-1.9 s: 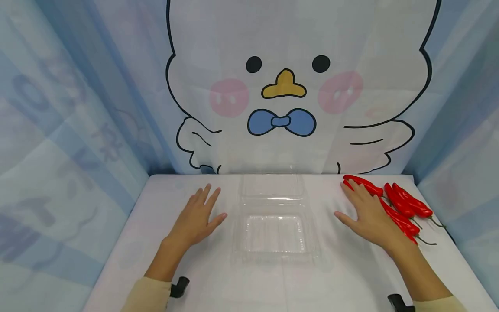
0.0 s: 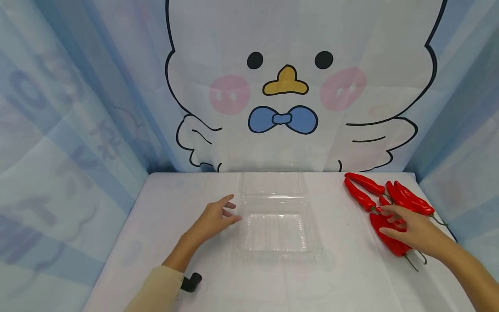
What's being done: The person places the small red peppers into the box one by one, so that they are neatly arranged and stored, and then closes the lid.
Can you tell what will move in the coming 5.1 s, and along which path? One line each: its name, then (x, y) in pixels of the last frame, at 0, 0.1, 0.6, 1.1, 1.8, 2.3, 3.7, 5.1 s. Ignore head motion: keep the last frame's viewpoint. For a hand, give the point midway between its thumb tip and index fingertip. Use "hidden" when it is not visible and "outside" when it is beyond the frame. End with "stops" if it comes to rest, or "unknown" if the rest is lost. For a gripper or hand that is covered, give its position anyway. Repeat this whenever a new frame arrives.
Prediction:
small red pepper: (388, 237) (388, 237) (388, 237) (387, 236) (385, 232) (385, 233) (384, 230) (374, 217)
left hand: (239, 206) (239, 206) (240, 208) (241, 211) (241, 211) (241, 214) (241, 220) (241, 220)
right hand: (380, 222) (382, 224) (385, 229) (384, 232) (382, 236) (382, 236) (384, 235) (374, 221)

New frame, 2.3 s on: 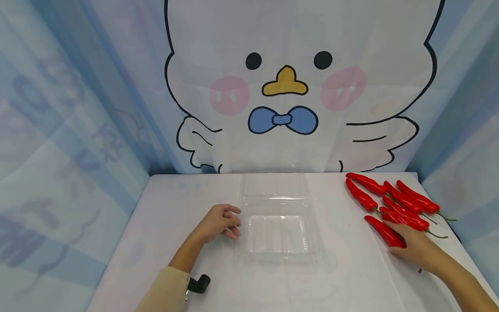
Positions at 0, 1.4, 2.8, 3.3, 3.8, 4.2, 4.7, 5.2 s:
small red pepper: (387, 233) (386, 231) (376, 217) (364, 209) (351, 205) (340, 205) (326, 203) (314, 204)
right hand: (385, 236) (386, 235) (376, 221) (367, 212) (354, 207) (345, 208) (333, 207) (320, 206)

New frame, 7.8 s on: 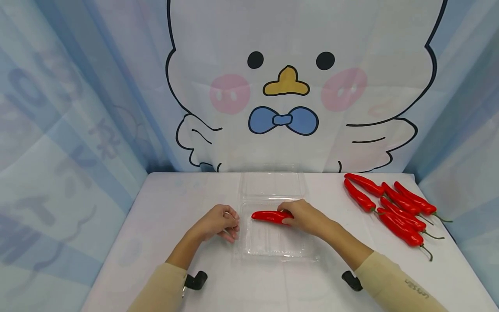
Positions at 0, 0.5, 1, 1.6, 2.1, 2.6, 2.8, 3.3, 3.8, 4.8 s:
right hand: (281, 217) (281, 218) (282, 215) (284, 216) (284, 214) (292, 210) (297, 209) (316, 202) (341, 196) (358, 187)

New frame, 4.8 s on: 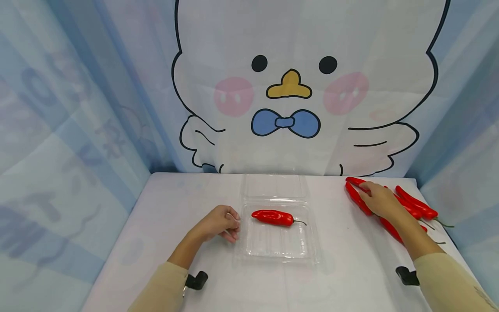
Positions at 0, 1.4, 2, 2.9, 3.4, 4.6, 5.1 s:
small red pepper: (359, 199) (355, 201) (354, 201) (354, 199) (352, 198) (335, 197) (316, 200)
right hand: (359, 191) (355, 199) (354, 199) (354, 198) (351, 196) (338, 200) (319, 202)

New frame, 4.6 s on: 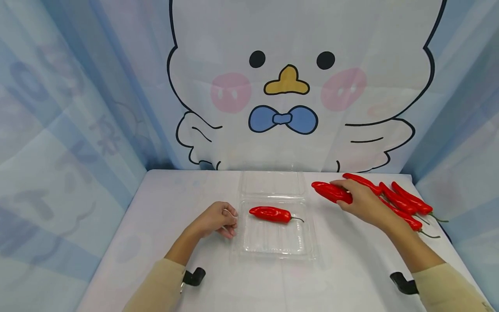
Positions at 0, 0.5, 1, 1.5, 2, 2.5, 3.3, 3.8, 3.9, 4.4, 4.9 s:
small red pepper: (333, 193) (314, 196) (300, 202) (284, 205) (275, 211) (271, 219) (271, 224) stops
right hand: (335, 196) (317, 199) (302, 202) (287, 206) (278, 212) (275, 218) (275, 225) stops

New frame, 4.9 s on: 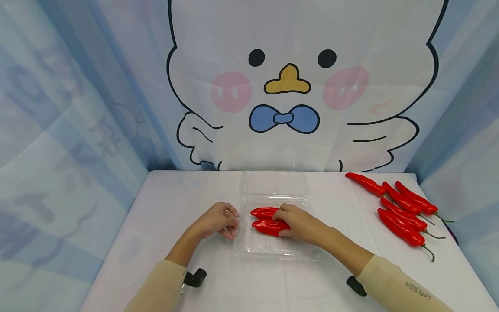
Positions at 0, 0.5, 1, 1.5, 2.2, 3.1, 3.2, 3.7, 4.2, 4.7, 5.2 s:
right hand: (278, 228) (277, 228) (276, 228) (285, 221) (325, 209) (383, 222) (388, 223) (400, 226) (401, 229) (399, 229) (398, 232)

